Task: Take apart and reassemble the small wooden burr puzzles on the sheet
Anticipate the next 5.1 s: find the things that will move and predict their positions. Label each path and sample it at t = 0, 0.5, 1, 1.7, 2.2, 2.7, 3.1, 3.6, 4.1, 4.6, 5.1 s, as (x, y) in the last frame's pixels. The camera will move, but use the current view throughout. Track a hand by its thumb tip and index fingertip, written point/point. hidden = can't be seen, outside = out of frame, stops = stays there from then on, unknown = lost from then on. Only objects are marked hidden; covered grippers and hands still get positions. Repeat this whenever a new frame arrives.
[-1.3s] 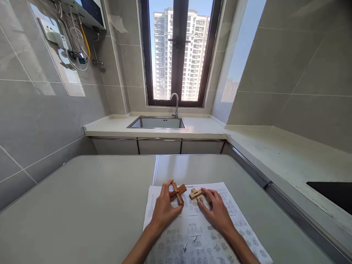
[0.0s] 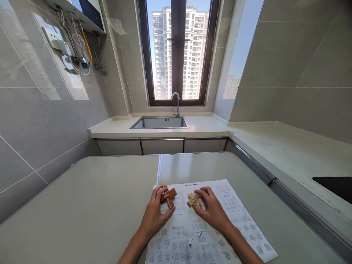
dark wooden cross puzzle: (169, 197) (175, 200) (193, 196) (207, 181) (211, 185) (217, 190) stops
light wooden burr puzzle: (194, 199) (196, 195) (208, 186) (216, 180) (208, 183) (188, 199) (185, 202) (182, 198) (183, 202) stops
white printed instruction sheet: (199, 224) (199, 224) (199, 224) (199, 224) (203, 221) (186, 228) stops
left hand: (172, 207)/(170, 190) (178, 213)/(177, 193) (197, 212)/(195, 191) (215, 194)/(212, 177) unknown
right hand: (197, 204)/(194, 193) (196, 199)/(195, 190) (207, 186)/(205, 181) (216, 184)/(220, 175) (209, 188)/(211, 177) (188, 204)/(187, 194) (187, 206)/(187, 194) (197, 192)/(195, 185) (193, 199)/(189, 195) (191, 206)/(188, 203) (191, 202)/(189, 197)

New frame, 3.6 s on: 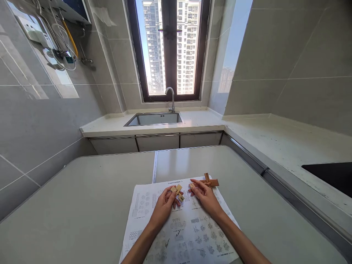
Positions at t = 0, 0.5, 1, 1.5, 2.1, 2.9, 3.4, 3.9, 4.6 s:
light notched wooden piece: (192, 186) hidden hidden hidden hidden (190, 188) (185, 191) (184, 197) (195, 196)
left hand: (177, 190)/(179, 187) (177, 191)/(181, 189) (175, 190)/(179, 189) (179, 193)/(182, 191) (186, 206)/(181, 189) (184, 200)/(175, 182) stops
right hand: (192, 186)/(190, 180) (187, 193)/(184, 190) (186, 200)/(183, 197) (186, 196)/(184, 191) (189, 192)/(187, 187) (192, 187)/(189, 190) (189, 191)/(187, 195) (188, 194)/(187, 196) (195, 186)/(194, 191)

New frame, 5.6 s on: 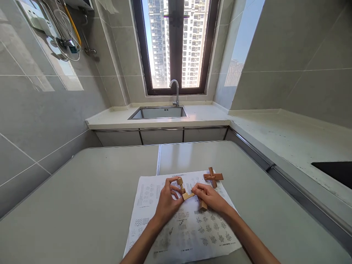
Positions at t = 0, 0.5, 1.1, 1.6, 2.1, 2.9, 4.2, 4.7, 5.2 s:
light wooden burr puzzle: (183, 188) (179, 182) (198, 187) (200, 186) (198, 190) (186, 185) (188, 191) stops
left hand: (185, 196)/(179, 180) (184, 190)/(175, 174) (191, 201)/(187, 182) (196, 195)/(194, 199) (196, 196)/(198, 201) (190, 191)/(185, 180) (194, 202)/(190, 183) (192, 197)/(191, 186) (186, 190)/(189, 184)
right hand: (192, 188)/(196, 198) (192, 192)/(196, 199) (193, 185)/(191, 189) (194, 180)/(192, 183) (207, 172)/(204, 173) (196, 181)/(194, 185) (192, 190)/(193, 194) (193, 185)/(195, 192) (193, 189)/(194, 192)

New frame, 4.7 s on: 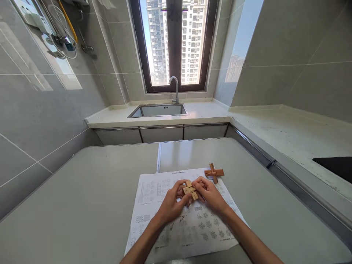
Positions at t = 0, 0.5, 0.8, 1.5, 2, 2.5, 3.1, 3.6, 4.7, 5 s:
light wooden burr puzzle: (190, 190) (188, 190) (189, 189) (188, 188) (173, 175) (176, 177) (184, 184) (188, 187) stops
light notched wooden piece: hidden hidden hidden hidden (193, 196) (192, 178) (192, 183) hidden hidden hidden
left hand: (192, 194)/(191, 183) (186, 187)/(189, 181) (187, 189)/(189, 182) (194, 199)/(190, 180) (180, 180)/(171, 169) (184, 185)/(175, 171) (193, 193)/(183, 176) (193, 199)/(189, 180) (195, 202)/(188, 179) (195, 203)/(189, 179)
right hand: (193, 182)/(195, 189) (193, 186)/(194, 189) (192, 189)/(193, 188) (192, 187)/(193, 186) (191, 206)/(189, 190) (196, 179)/(191, 180) (193, 183)/(187, 182) (195, 190)/(187, 183) (196, 182)/(188, 180) (193, 187)/(195, 193)

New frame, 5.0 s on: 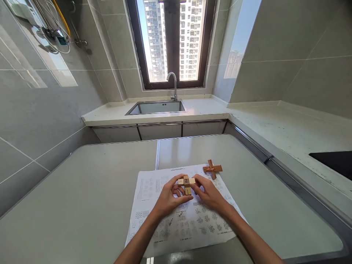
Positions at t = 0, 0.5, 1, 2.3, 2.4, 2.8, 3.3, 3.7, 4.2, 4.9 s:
light wooden burr puzzle: (186, 184) (187, 187) (200, 168) stops
left hand: (193, 198)/(187, 176) (193, 199)/(188, 177) (185, 184)/(181, 176) (184, 199)/(186, 204) stops
right hand: (191, 184)/(193, 189) (191, 182)/(196, 197) (200, 169)/(199, 174) (187, 187)/(190, 196) stops

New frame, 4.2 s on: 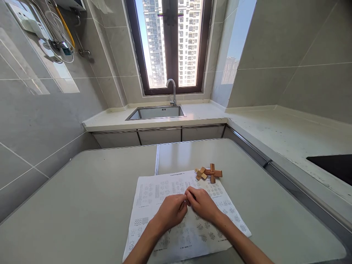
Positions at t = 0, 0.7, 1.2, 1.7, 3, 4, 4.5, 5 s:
dark wooden cross puzzle: (212, 173) (212, 173) (212, 173) (212, 173) (188, 188) (182, 193) stops
left hand: (183, 205)/(185, 210) (183, 206)/(185, 209) (183, 206)/(186, 208) (183, 207)/(188, 208) (194, 208)/(181, 175) (195, 214)/(185, 180) (190, 209)/(184, 178) (192, 207)/(185, 180)
right hand: (187, 192)/(190, 203) (187, 192)/(190, 202) (187, 191)/(189, 202) (188, 189)/(191, 201) (194, 184)/(193, 190) (190, 189)/(191, 196) (190, 186)/(183, 193) (187, 189)/(185, 190)

